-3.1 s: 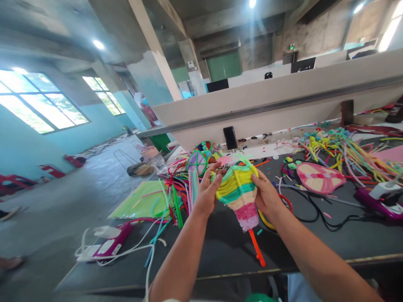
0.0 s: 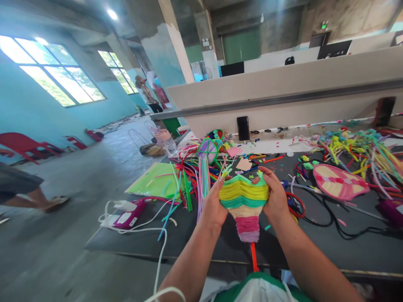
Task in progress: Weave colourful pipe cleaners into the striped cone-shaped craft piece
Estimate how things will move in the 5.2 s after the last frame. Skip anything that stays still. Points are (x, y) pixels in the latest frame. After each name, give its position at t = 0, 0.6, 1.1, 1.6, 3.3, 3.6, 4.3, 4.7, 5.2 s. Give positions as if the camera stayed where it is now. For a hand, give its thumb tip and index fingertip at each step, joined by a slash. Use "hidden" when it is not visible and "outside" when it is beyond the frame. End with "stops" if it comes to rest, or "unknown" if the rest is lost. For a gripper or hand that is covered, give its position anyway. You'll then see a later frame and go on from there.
striped cone-shaped pipe cleaner craft: (245, 205) (237, 203) (237, 206) (239, 207) hidden hidden (240, 209) stops
left hand: (224, 178)/(230, 178) (216, 178)/(223, 179) (215, 181)/(221, 181) (218, 182)/(222, 183) (203, 178)/(200, 173) (198, 173)/(196, 171) (202, 173)/(202, 172) (195, 174)/(196, 172) (191, 177)/(193, 176)
right hand: (263, 176)/(261, 169) (256, 176)/(250, 169) (249, 179)/(247, 171) (251, 178)/(248, 173) unknown

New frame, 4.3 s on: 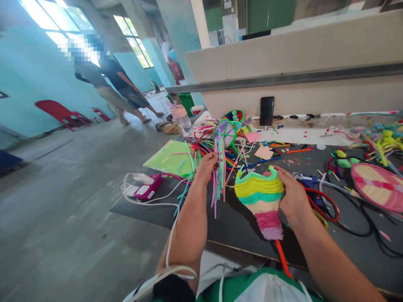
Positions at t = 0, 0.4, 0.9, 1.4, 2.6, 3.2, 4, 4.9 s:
magenta pipe cleaner: hidden hidden hidden hidden hidden (201, 152) (236, 176) (235, 179)
left hand: (220, 156)/(219, 154) (212, 156)/(212, 154) (207, 158)/(209, 158) (222, 166)/(222, 164) (213, 165)/(210, 163) (208, 155)/(206, 147) (224, 182)/(227, 182) (225, 184)/(228, 187)

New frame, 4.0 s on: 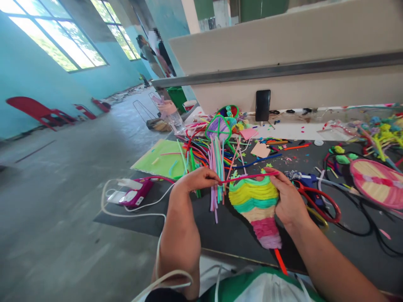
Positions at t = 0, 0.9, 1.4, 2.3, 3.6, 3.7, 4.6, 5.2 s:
striped cone-shaped pipe cleaner craft: (257, 206) (257, 208) (258, 207) (258, 207) (257, 212) (256, 214) (250, 220) (247, 221)
magenta pipe cleaner: (232, 180) (230, 183) (234, 180) (235, 182) (201, 194) (208, 193) (222, 191) (243, 181)
left hand: (219, 185)/(222, 185) (220, 188)/(224, 190) (222, 185)/(226, 183) (236, 184)/(237, 183) (196, 200)/(201, 196) (207, 197)/(210, 194) (223, 194)/(226, 193) (239, 191)/(238, 192)
right hand: (269, 177)/(268, 169) (268, 178)/(266, 171) (269, 177)/(267, 170) (270, 175)/(269, 170) (274, 179)/(271, 170) (271, 180)/(269, 172) (260, 187)/(261, 171) (254, 188)/(258, 172)

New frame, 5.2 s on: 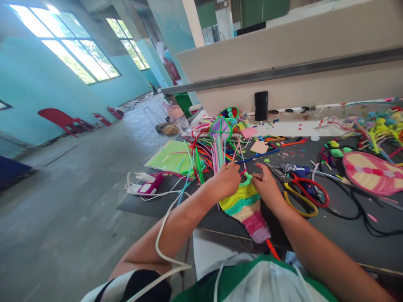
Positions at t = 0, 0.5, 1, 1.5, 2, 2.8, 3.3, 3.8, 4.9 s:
striped cone-shaped pipe cleaner craft: (244, 206) (244, 207) (245, 207) (246, 208) (247, 207) (251, 208) stops
magenta pipe cleaner: (241, 173) (240, 175) (244, 178) (237, 180) (239, 180) (218, 192) (231, 184) (249, 179) (239, 163)
left hand: (238, 181)/(237, 183) (237, 176)/(236, 176) (240, 180)/(240, 181) (246, 178)/(242, 181) (247, 180)/(246, 180) (196, 195)/(204, 186) (216, 191)/(219, 190) (239, 167)/(240, 167) (238, 170)/(241, 171)
right hand: (251, 178)/(254, 165) (254, 181)/(249, 169) (254, 176)/(249, 173) (250, 180)/(247, 178) (252, 180)/(247, 180) (250, 181)/(248, 180) (255, 173)/(252, 172) (265, 162)/(261, 158) (239, 164)/(238, 162)

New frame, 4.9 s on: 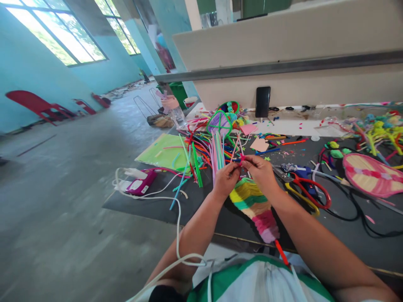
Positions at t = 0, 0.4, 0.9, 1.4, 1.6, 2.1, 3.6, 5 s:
striped cone-shaped pipe cleaner craft: (254, 206) (254, 207) (271, 199) (274, 200) (273, 200) (271, 201) (272, 201) (267, 204)
magenta pipe cleaner: (241, 161) (241, 161) (266, 158) (270, 159) (268, 160) (268, 160) (271, 168) (266, 169)
left hand: (240, 169)/(243, 170) (240, 169)/(243, 169) (251, 172)/(249, 182) (268, 181)/(266, 174) (267, 182)/(265, 175) (250, 161)/(246, 152) (238, 163)/(235, 164) (255, 168)/(256, 165)
right hand: (242, 163)/(240, 160) (242, 162)/(240, 161) (272, 149)/(269, 149) (275, 152)/(273, 154) (273, 154)/(272, 154) (269, 150)/(264, 151) (286, 144)/(285, 144) (268, 151)/(266, 148)

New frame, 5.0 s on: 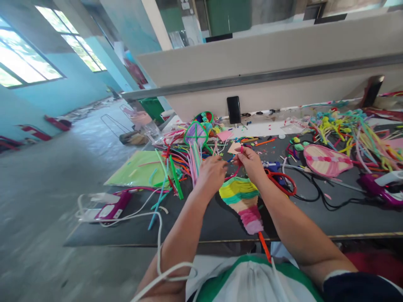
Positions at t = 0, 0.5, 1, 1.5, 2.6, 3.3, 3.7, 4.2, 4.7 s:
striped cone-shaped pipe cleaner craft: (242, 201) (240, 199) (232, 195) (231, 197) (237, 197) stops
magenta pipe cleaner: (238, 169) (238, 165) (229, 162) (231, 160) (235, 161) (238, 169) (238, 171) (240, 171) (243, 169)
left hand: (228, 170)/(230, 167) (233, 174)/(230, 177) (223, 171)/(221, 174) (223, 171)/(223, 169) (228, 174)/(226, 166) (229, 174)/(234, 171) (230, 175)/(230, 178) (230, 176)/(230, 176) (232, 179)/(233, 180)
right hand: (237, 154)/(236, 151) (245, 151)/(243, 146) (240, 157)/(243, 143) (232, 172)/(233, 170) (237, 164)/(238, 165) (238, 168)/(238, 168) (236, 173)/(238, 172) (238, 174)/(240, 169) (239, 171)/(241, 169)

